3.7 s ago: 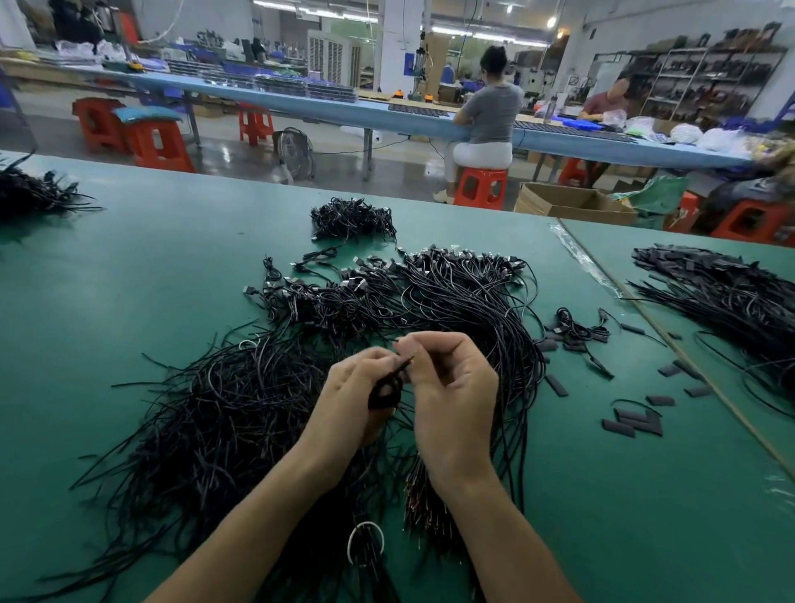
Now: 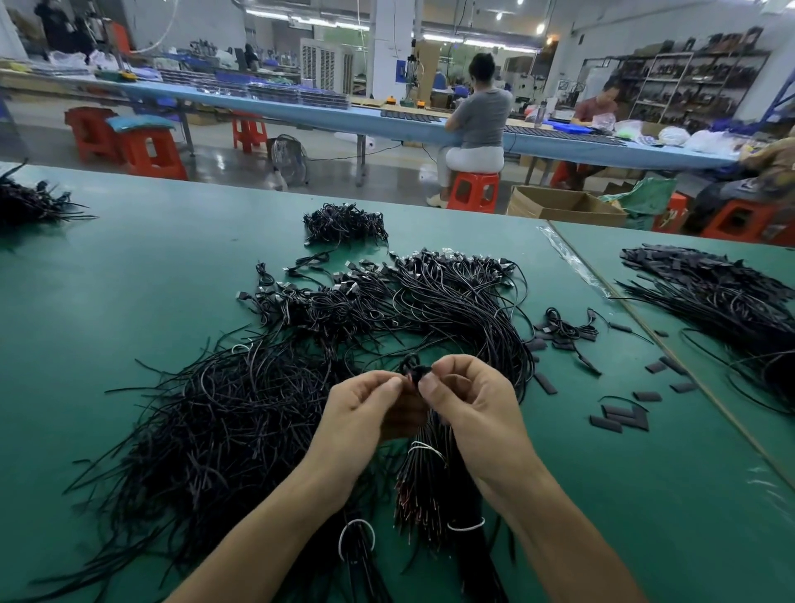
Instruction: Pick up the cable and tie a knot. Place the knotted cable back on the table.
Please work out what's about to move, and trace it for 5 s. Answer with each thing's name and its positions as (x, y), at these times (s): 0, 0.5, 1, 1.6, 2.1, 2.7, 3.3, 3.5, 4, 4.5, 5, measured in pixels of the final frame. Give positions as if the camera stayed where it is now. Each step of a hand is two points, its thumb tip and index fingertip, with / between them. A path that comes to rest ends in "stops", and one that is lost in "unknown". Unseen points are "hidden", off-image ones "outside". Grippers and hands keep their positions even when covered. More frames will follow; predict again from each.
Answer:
black USB cable: (416, 377) (401, 413) (402, 398) (419, 392) (393, 391) (399, 382) (346, 299) hidden hidden hidden hidden
black USB cable: hidden hidden hidden hidden hidden hidden hidden hidden (397, 400) (393, 369) (426, 382)
left hand: (410, 365)/(415, 388) (428, 370)/(407, 376) (394, 384)/(415, 391) (436, 427)/(425, 426) (430, 408)/(419, 423) (419, 417)/(405, 375) (362, 307)/(345, 281) (354, 335)/(369, 327) (382, 404)/(409, 383) (397, 369)/(393, 373) (431, 393)/(406, 390)
right hand: (419, 382)/(424, 376) (409, 405)/(425, 405) (402, 413)/(414, 406) (420, 390)/(435, 390) (407, 394)/(420, 396) (405, 413)/(415, 411) (433, 419)/(435, 418) (415, 411)/(425, 391) (409, 406)/(410, 404) (405, 379)/(416, 386) (441, 361)/(454, 375)

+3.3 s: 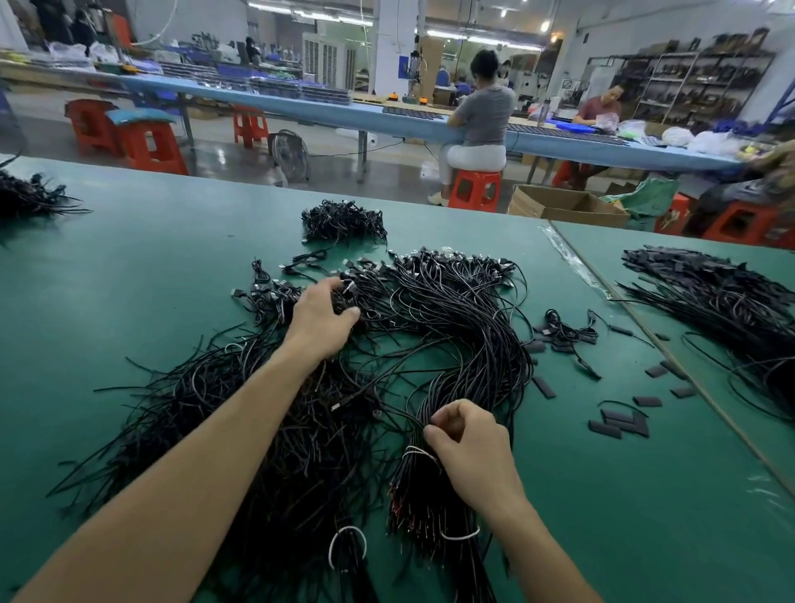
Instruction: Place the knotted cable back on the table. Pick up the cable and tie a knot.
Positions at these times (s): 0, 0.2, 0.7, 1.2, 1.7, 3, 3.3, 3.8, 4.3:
black USB cable: hidden hidden (392, 402) (388, 371) (422, 386) (424, 329) (421, 352) (385, 376) (410, 365)
left hand: (357, 306)/(341, 280) (349, 335)/(364, 327) (376, 406)/(404, 385) (392, 371)/(388, 375) (426, 396)/(400, 393) (373, 326)/(354, 361) (349, 339)/(324, 365) (406, 381)/(374, 386) (396, 375)/(343, 411)
right hand: (428, 423)/(430, 422) (410, 414)/(420, 394) (404, 408)/(405, 407) (400, 382)/(411, 389) (437, 364)/(450, 379) (499, 325)/(509, 345) (548, 360)/(549, 375) (397, 360)/(394, 373) (434, 365)/(422, 382)

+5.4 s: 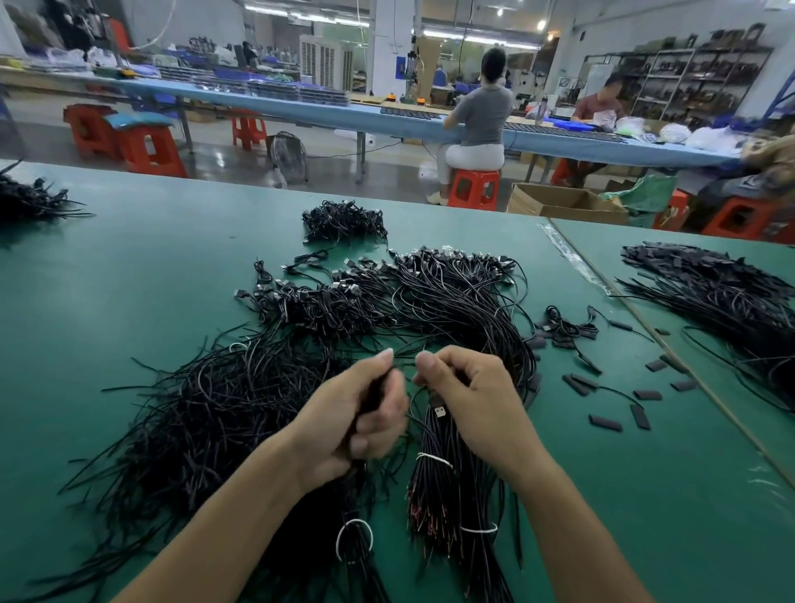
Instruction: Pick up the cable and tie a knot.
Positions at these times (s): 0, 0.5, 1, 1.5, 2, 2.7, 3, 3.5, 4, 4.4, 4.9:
black USB cable: (376, 393) (394, 402) (358, 382) (398, 434) (359, 451) (367, 420) (316, 385) (310, 357) (330, 352) (389, 397) (375, 378)
black twist tie: hidden hidden hidden hidden hidden hidden hidden hidden (379, 362) (411, 369) (387, 342)
left hand: (397, 348)/(391, 414) (405, 362)/(433, 385) (362, 310)/(384, 335) (418, 383)/(400, 432) (412, 391)/(375, 441) (379, 359)/(389, 427) (315, 335)/(323, 388) (285, 317)/(322, 376) (331, 318)/(353, 366) (397, 363)/(429, 370) (373, 332)/(412, 320)
right hand: (417, 357)/(414, 384) (398, 396)/(407, 416) (386, 391)/(388, 421) (398, 422)/(411, 433) (392, 422)/(409, 417) (371, 376)/(384, 381) (343, 444)/(349, 422) (326, 447)/(334, 440) (400, 358)/(394, 360) (433, 321)/(427, 324) (398, 373)/(392, 366)

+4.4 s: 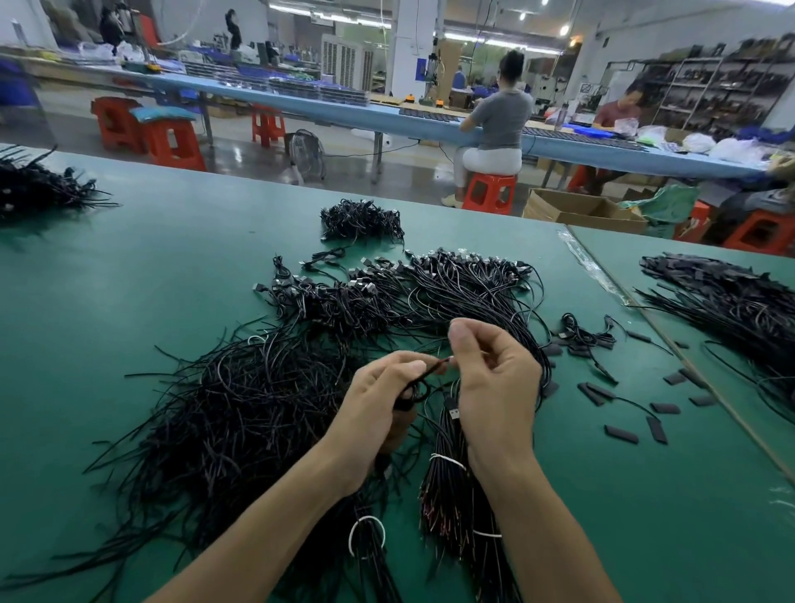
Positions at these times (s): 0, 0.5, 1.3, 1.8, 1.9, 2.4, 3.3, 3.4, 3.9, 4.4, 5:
black USB cable: (409, 395) (396, 376) (388, 450) (372, 489) (412, 442) (429, 448) (438, 402) (449, 378) (415, 392) (417, 406) (434, 380)
black twist tie: (431, 369) (409, 341) (407, 384) (406, 413) (404, 418) hidden hidden hidden hidden hidden hidden
left hand: (418, 363)/(449, 371) (397, 331)/(434, 320) (416, 371)/(405, 411) (457, 443)/(430, 442) (448, 509)/(431, 467) (441, 513)/(425, 487) (446, 396)/(456, 390) (448, 397)/(446, 386) (396, 362)/(411, 340) (459, 408)/(452, 400) (405, 340)/(470, 386)
right hand: (455, 322)/(448, 325) (418, 372)/(413, 365) (411, 419)/(399, 409) (415, 407)/(417, 414) (412, 418)/(411, 423) (415, 452)/(402, 444) (446, 377)/(450, 383) (451, 368)/(461, 374) (422, 403)/(443, 402) (444, 378)/(466, 385) (446, 380)/(465, 389)

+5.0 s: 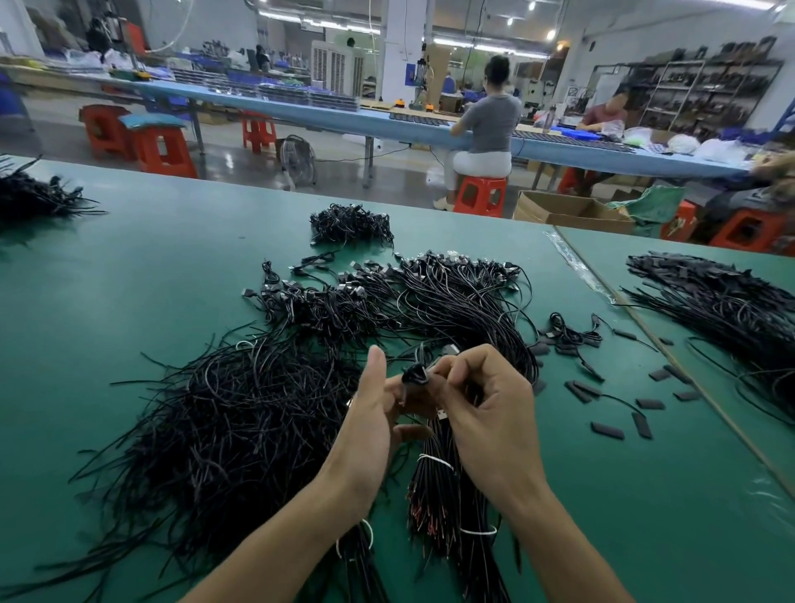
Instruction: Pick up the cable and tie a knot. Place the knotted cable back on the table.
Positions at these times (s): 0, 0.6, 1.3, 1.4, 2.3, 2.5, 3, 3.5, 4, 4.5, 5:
black USB cable: (417, 379) (410, 390) (422, 377) (422, 379) (394, 341) (349, 282) hidden hidden hidden hidden hidden
black USB cable: hidden hidden hidden hidden hidden hidden hidden (404, 396) (407, 383) (402, 359) (449, 336)
left hand: (387, 341)/(453, 385) (426, 411)/(433, 386) (424, 402)/(446, 407) (408, 384)/(451, 410) (391, 359)/(393, 350) (368, 294)/(357, 286) (395, 393)/(409, 387) (401, 382)/(389, 386) (399, 377)/(376, 393) (358, 325)/(350, 365) (408, 335)/(376, 357)
right hand: (429, 380)/(447, 387) (428, 400)/(453, 403) (432, 383)/(454, 396) (433, 387)/(453, 398) (415, 413)/(425, 399) (437, 420)/(438, 408) (436, 421)/(438, 414) (440, 411)/(436, 423) (432, 379)/(422, 413) (459, 362)/(478, 411) (567, 346)/(546, 376)

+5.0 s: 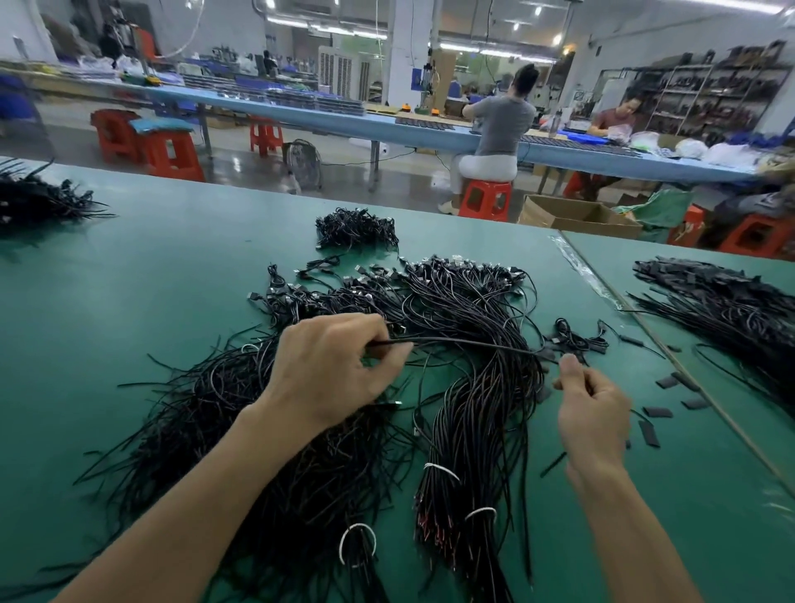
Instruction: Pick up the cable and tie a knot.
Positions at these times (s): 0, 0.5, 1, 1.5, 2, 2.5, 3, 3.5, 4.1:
black USB cable: (453, 342) (419, 377) (416, 381) (387, 407) (395, 419) (375, 383) (376, 408) (402, 422) (357, 448)
left hand: (413, 340)/(381, 362) (421, 366)/(399, 387) (404, 366)/(370, 396) (399, 329)/(409, 387) (413, 368)/(411, 450) (378, 340)/(406, 343) (401, 335)/(420, 383) (418, 385)/(426, 437) (422, 383)/(379, 429)
right hand: (573, 353)/(551, 382) (429, 371)/(428, 403) (431, 388)/(421, 405) (401, 411)/(402, 445) (418, 376)/(430, 391) (393, 414)/(394, 445) (409, 385)/(401, 415) (404, 413)/(413, 427) (412, 403)/(419, 404)

